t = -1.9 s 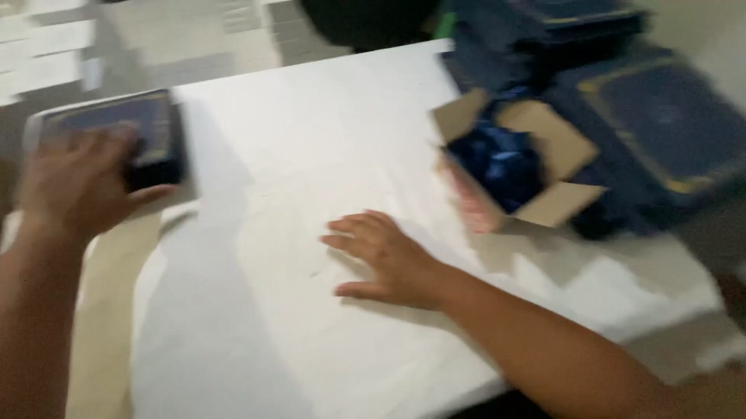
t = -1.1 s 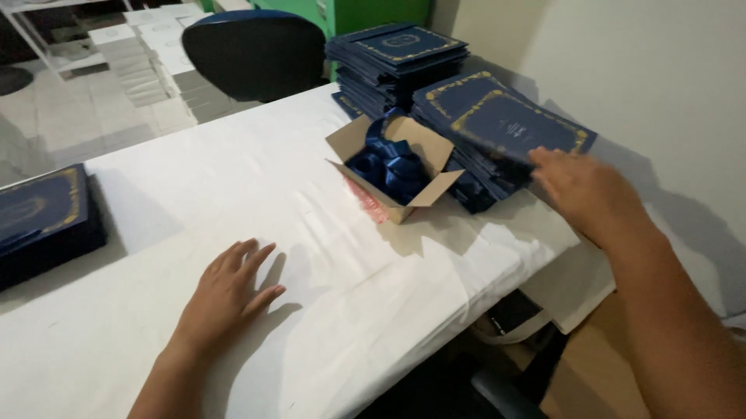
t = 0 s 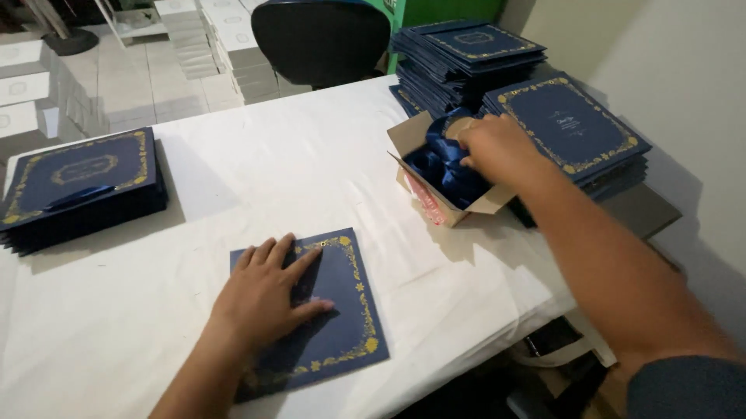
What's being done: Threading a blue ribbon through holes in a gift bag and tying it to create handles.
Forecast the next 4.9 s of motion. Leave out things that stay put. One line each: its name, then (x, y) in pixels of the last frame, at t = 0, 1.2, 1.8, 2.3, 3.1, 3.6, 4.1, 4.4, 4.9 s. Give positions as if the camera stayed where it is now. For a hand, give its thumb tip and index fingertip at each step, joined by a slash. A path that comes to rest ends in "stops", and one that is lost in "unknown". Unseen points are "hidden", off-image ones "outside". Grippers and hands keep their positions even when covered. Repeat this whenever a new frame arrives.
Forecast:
blue satin ribbon: (452, 142) (294, 207) (356, 209) (391, 233) (388, 238) stops
left hand: (334, 304)/(319, 246) (234, 216)/(234, 246) (296, 249)/(294, 251) (292, 239)/(291, 256) (296, 232)/(295, 257) (271, 222)/(279, 235) (292, 235)/(289, 232) (286, 231)/(283, 231) (276, 227)/(281, 219)
right hand: (464, 166)/(466, 154) (339, 176)/(354, 189) (289, 249)/(275, 202) (290, 237)/(286, 219) (286, 255)/(281, 226) (288, 245)/(289, 245) (289, 250)/(281, 237) (294, 238)/(289, 247) (299, 230)/(295, 246)

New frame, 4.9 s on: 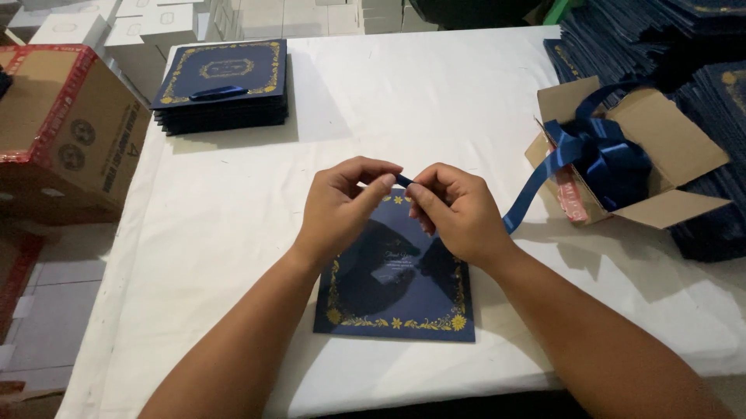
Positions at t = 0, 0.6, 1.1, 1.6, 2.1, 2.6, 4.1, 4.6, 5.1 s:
navy gift bag with gold border: (396, 265) (396, 265) (396, 265) (396, 265) (396, 265) (396, 265) (396, 265) (396, 262) (396, 293)
blue satin ribbon: (513, 219) (512, 223) (514, 227) (513, 230) (519, 235) (527, 237) (521, 233) (531, 227) (524, 233)
left hand: (393, 175)/(399, 169) (402, 188)/(404, 179) (398, 193)/(402, 187) (397, 196)/(403, 190) (393, 206)/(403, 207) (392, 203)/(399, 203) (400, 196)/(403, 201) (409, 199)/(403, 183) (406, 230)/(396, 211)
right hand: (416, 186)/(406, 201) (408, 191)/(404, 192) (412, 197)/(403, 195) (411, 194)/(402, 193) (407, 186)/(398, 204) (403, 201)/(398, 202) (407, 195)/(408, 196) (427, 176)/(428, 181) (411, 199)/(415, 199)

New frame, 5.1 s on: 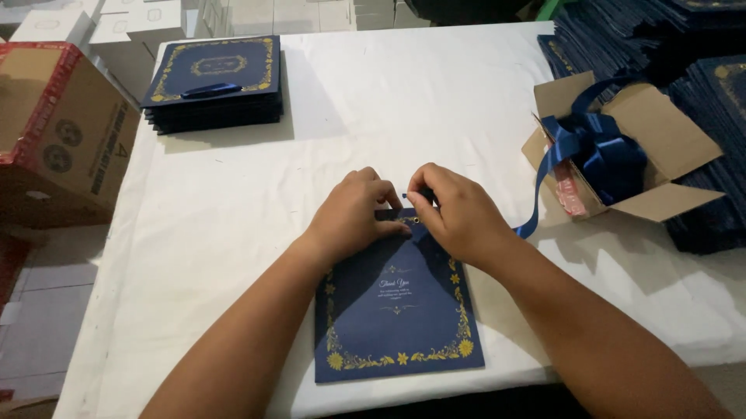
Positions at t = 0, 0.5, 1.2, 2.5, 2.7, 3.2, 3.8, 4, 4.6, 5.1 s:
navy gift bag with gold border: (397, 291) (384, 298) (390, 309) (396, 312) (397, 311) (396, 311) (401, 315) (401, 314) (401, 314) (397, 300)
blue satin ribbon: (526, 228) (515, 232) (510, 233) (507, 235) (510, 233) (506, 213) (489, 210) (496, 189) (448, 144) (302, 161)
left hand: (405, 227)/(395, 208) (374, 228)/(374, 209) (372, 221)/(392, 212) (383, 222)/(394, 208) (381, 220)/(397, 198) (372, 206)/(383, 164) (340, 178)/(331, 133) (346, 181)/(360, 162) (397, 189)/(388, 200) (276, 130)/(317, 132)
right hand: (411, 196)/(415, 196) (400, 209)/(405, 209) (392, 222)/(401, 226) (392, 227)/(397, 229) (386, 228)/(392, 196) (388, 242)/(396, 202) (389, 251)/(402, 211) (402, 215)/(420, 207) (390, 220)/(397, 214) (366, 246)/(349, 183)

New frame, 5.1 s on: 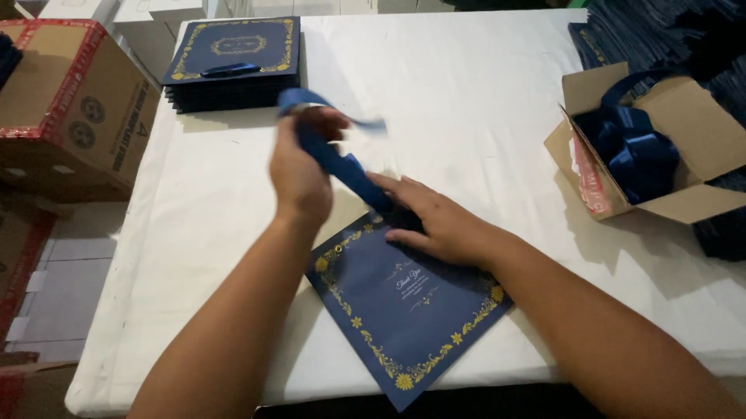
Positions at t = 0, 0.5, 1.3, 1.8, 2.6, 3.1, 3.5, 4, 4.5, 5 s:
navy gift bag with gold border: (410, 291) (461, 293) stops
blue satin ribbon: (321, 145) (354, 209) (439, 200) (442, 191) (434, 195) (429, 207) (430, 207) (430, 211) stops
left hand: (296, 113)/(337, 116) (319, 107)/(343, 104) (420, 166)/(421, 137) (422, 170)/(425, 159) (424, 176)/(427, 170) (422, 178)/(430, 164) (420, 177)/(428, 163) (416, 188)/(426, 180) (411, 187)/(426, 184) (415, 190)/(428, 187)
right hand: (382, 235)/(368, 170) (437, 170)/(451, 136) (428, 185)/(433, 168) (440, 166)/(438, 170) (436, 178)/(436, 178) (436, 181)/(432, 176) (436, 179)/(432, 181) (432, 186)/(427, 184) (431, 185)/(427, 184) (432, 185)/(428, 191)

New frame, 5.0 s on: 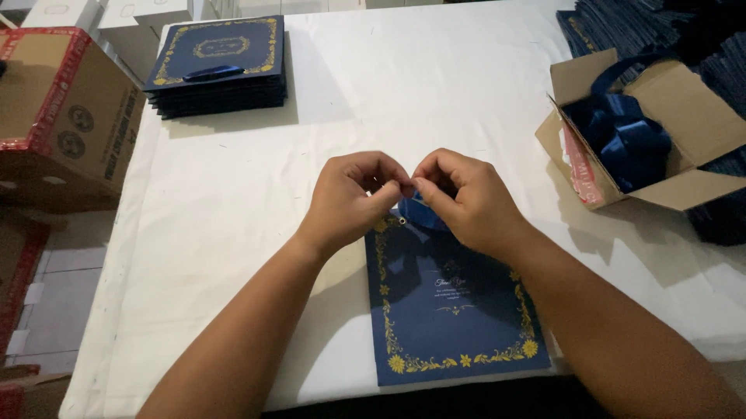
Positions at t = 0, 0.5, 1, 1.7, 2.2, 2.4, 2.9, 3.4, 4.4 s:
navy gift bag with gold border: (452, 290) (452, 290) (451, 295) (456, 310) (460, 245) (466, 248) (468, 250) (466, 252) (447, 295)
blue satin ribbon: (418, 209) (419, 202) (468, 174) (438, 201) (441, 158) (444, 164) (446, 166) (443, 170) (412, 246)
left hand: (399, 187)/(413, 183) (398, 179)/(409, 185) (408, 234)/(393, 219) (390, 257)/(379, 239) (398, 214)/(390, 201) (397, 212)/(401, 201) (397, 205)/(413, 208) (402, 217)/(413, 210) (375, 210)/(338, 225)
right hand: (417, 181)/(414, 187) (409, 177)/(405, 176) (568, 102)/(574, 104) (415, 256)/(408, 254) (415, 211)/(421, 217) (415, 210)/(421, 212) (421, 211)/(427, 220) (411, 219)/(415, 214) (418, 198)/(440, 188)

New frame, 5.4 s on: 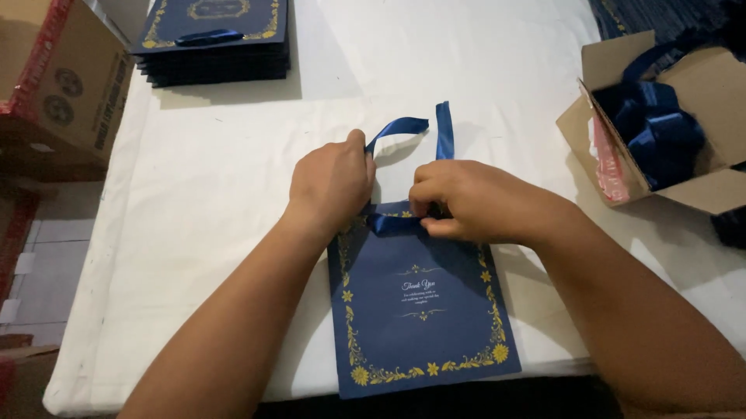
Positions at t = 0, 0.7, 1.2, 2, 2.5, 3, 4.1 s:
navy gift bag with gold border: (421, 293) (421, 293) (422, 289) (402, 266) (429, 271) (435, 275) (437, 276)
blue satin ribbon: (399, 225) (406, 224) (399, 215) (395, 194) (405, 196) (435, 189) (411, 201)
left hand: (364, 157)/(354, 163) (362, 152)/(354, 162) (366, 145)/(363, 150) (338, 119)/(351, 111) (379, 136)/(377, 132) (433, 203)/(430, 186) (373, 133)/(366, 124)
right hand: (425, 225)/(418, 216) (442, 164)/(462, 175) (417, 147)/(422, 149) (424, 142)/(426, 105) (418, 140)/(414, 136) (440, 126)/(443, 130) (410, 133)/(399, 140)

